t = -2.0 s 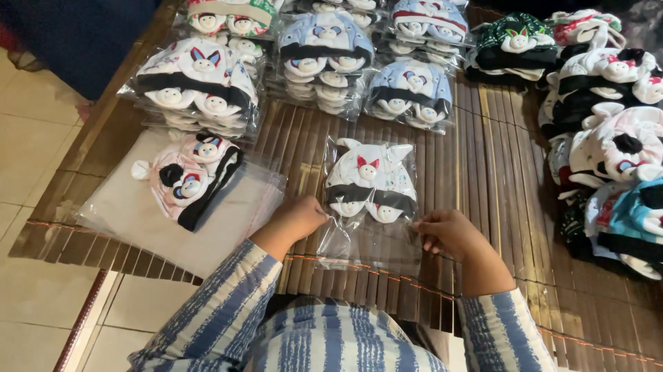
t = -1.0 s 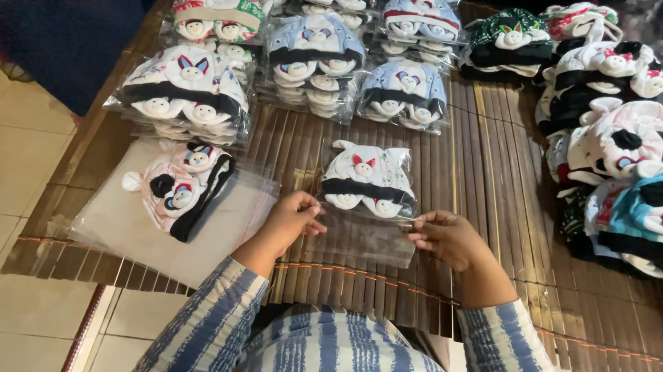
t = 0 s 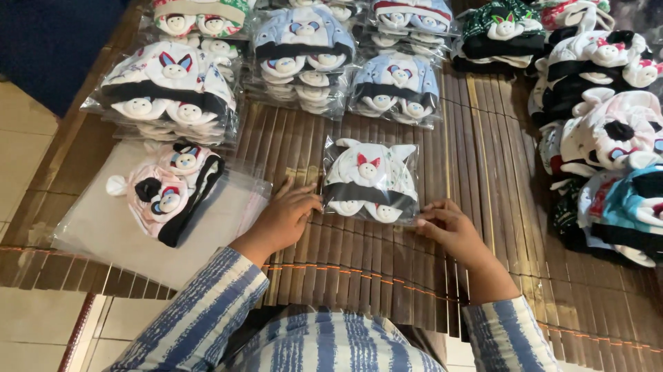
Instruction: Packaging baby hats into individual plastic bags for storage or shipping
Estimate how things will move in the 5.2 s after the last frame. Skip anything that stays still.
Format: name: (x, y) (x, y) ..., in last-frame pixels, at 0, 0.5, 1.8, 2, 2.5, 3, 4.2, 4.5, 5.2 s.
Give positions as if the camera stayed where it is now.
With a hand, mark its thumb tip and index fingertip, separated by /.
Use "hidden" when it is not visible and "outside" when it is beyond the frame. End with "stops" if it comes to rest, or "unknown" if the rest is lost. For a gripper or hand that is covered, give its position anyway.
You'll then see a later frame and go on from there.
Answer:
left hand: (308, 213)/(318, 210) (310, 213)/(323, 207) (371, 165)/(377, 140) (371, 165)/(376, 139) (371, 165)/(373, 142) (369, 165)/(372, 142) (368, 167)/(364, 139) (365, 173)/(361, 144) (351, 157)/(355, 130)
right hand: (418, 226)/(420, 219) (420, 233)/(421, 227) (370, 169)/(379, 145) (371, 169)/(379, 145) (371, 168)/(378, 147) (371, 169)/(377, 150) (385, 161)/(395, 137) (369, 175)/(378, 150) (351, 203)/(362, 155)

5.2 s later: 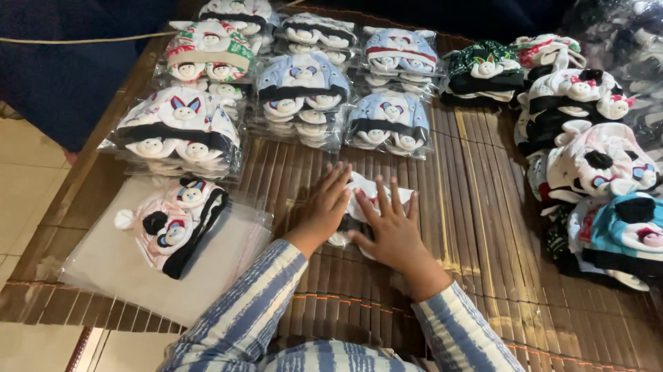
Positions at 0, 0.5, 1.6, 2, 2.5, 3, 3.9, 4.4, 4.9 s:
bagged white baby hat set with red-eared bunny: (363, 210) (365, 214) (400, 111) (410, 115) (398, 115) stops
teal and white baby hat with ears: (613, 231) (613, 231) (613, 231) (613, 231) (613, 231) (613, 231) (654, 229) outside (601, 176)
teal baby mitten with black cuff: (638, 222) (638, 222) (638, 222) (638, 222) (638, 222) (638, 222) (652, 215) (547, 211) (447, 207)
left hand: (349, 192)/(352, 167) (321, 208)/(323, 215) (380, 100)/(373, 93) (395, 112)/(392, 84) (418, 131)/(414, 106) (415, 226)/(423, 195) (398, 227)/(398, 211) stops
right hand: (349, 235)/(359, 190) (357, 250)/(355, 216) (407, 248)/(413, 227) (405, 249)/(411, 228) (404, 250)/(411, 232) (449, 239)/(449, 228) outside outside (634, 187)/(635, 173)

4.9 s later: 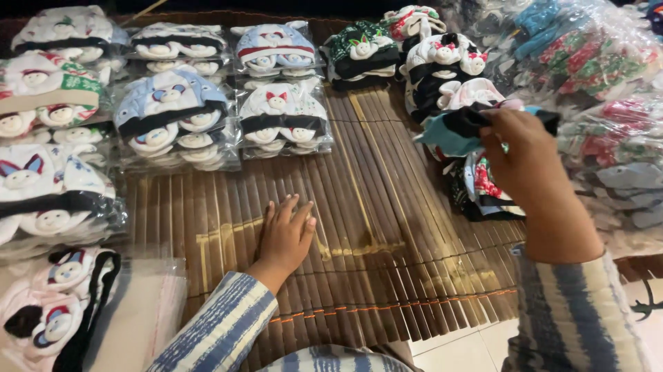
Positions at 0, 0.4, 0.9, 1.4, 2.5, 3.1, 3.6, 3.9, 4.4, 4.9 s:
teal and white baby hat with ears: (466, 130) (287, 218) (293, 224) (288, 225) (288, 225) (292, 222) (291, 212) (300, 210) (298, 216) (295, 218)
teal baby mitten with black cuff: hidden (307, 206) (314, 210) (342, 191) (352, 205) (357, 204) (318, 221) (303, 236) (336, 235) (324, 246)
teal baby mitten with black cuff: (353, 192) (264, 215) (265, 221) (247, 203) (213, 237) (220, 237) stops
left hand: (312, 220)/(311, 204) (214, 205)/(221, 185) (284, 253)/(287, 222) (242, 220)/(240, 205) (245, 263)/(244, 239) (293, 243)/(306, 234) (297, 217)/(302, 210) (293, 213)/(296, 204) (311, 229)/(314, 223) (305, 237)/(311, 229)
right hand: (488, 136)/(485, 124) (277, 241)/(269, 219) (314, 244)/(302, 217) (359, 195)/(359, 193) (357, 233)/(343, 214) (364, 228)/(352, 211) (329, 246)/(321, 225) (307, 265)/(291, 250) (333, 249)/(323, 239) (349, 248)/(332, 231)

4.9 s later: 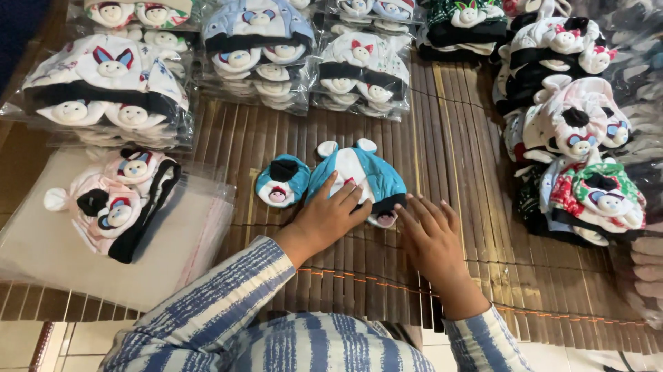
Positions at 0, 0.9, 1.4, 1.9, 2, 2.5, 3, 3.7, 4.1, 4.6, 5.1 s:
teal and white baby hat with ears: (355, 183) (356, 181) (373, 174) (350, 182) (349, 180) (357, 171) (358, 175) (352, 182) stops
teal baby mitten with black cuff: (282, 181) (279, 180) (304, 170) (424, 192) (422, 193) (334, 199) (335, 207) (336, 219) stops
left hand: (362, 204)/(371, 197) (351, 210)/(364, 191) (342, 208)/(356, 192) (338, 215)/(342, 198) (335, 214)/(338, 197) (328, 175)/(331, 169) (327, 192)/(335, 178) (316, 203)/(335, 192) (319, 208)/(329, 205) (319, 208)/(339, 198) (314, 211)/(334, 197)
right hand: (405, 226)/(395, 204) (272, 218)/(264, 177) (323, 171)/(313, 156) (449, 197)/(446, 192) (447, 200)/(444, 197) (339, 222)/(326, 204) (334, 218)/(330, 209) (340, 239)/(329, 224) (339, 233)/(330, 221) (378, 226)/(377, 218) (370, 233)/(366, 220)

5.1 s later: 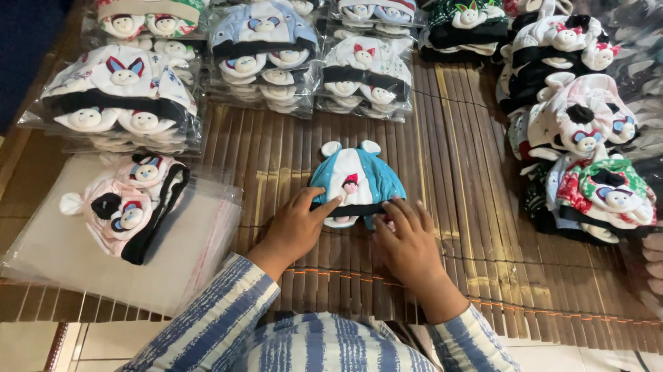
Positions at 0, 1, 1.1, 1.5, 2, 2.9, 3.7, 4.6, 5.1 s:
empty clear plastic bag: hidden hidden hidden hidden hidden (186, 226) (224, 220) (272, 199) (255, 185)
left hand: (321, 211)/(340, 197) (342, 197)/(350, 171) (356, 189)/(358, 154) (365, 197)/(348, 160) (359, 194)/(352, 157) (182, 239)/(180, 227) (186, 243)/(177, 210) (285, 207)/(267, 186) (286, 189)/(266, 164)
right hand: (376, 232)/(373, 219) (367, 188)/(368, 161) (363, 187)/(364, 156) (357, 193)/(357, 161) (358, 189)/(358, 161) (226, 229)/(193, 210) (263, 206)/(263, 205) (366, 214)/(358, 202) (382, 191)/(404, 185)

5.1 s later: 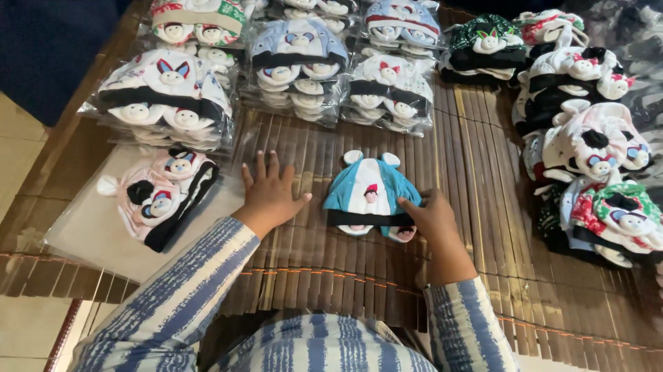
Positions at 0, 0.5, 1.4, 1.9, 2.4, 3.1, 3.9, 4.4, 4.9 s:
teal and white baby hat with ears: (372, 193) (380, 199) (394, 200) (384, 183) (381, 189) (374, 187) (382, 183) (428, 186) (406, 252)
teal baby mitten with black cuff: (401, 232) (401, 232) (418, 242) hidden hidden hidden hidden hidden hidden
teal baby mitten with black cuff: (354, 228) (354, 228) (378, 231) hidden hidden hidden hidden hidden hidden
empty clear plastic bag: (278, 191) (278, 189) (288, 188) (288, 188) (288, 188) (266, 197) (303, 191) (316, 188) (326, 181)
left hand: (307, 196)/(290, 172) (329, 198)/(321, 182) (372, 204)/(356, 182) (379, 194)/(375, 185) (355, 220)/(358, 203) (246, 244)/(253, 221) (287, 238)/(294, 233) (315, 221)/(320, 215) (344, 226)/(343, 204)
right hand: (399, 204)/(421, 200) (411, 203)/(426, 200) (410, 214)/(429, 200) (381, 201)/(405, 176) (377, 214)/(372, 194) (387, 217)/(377, 198) (387, 218)/(387, 194) (435, 217)/(454, 187) (431, 284)/(437, 247)

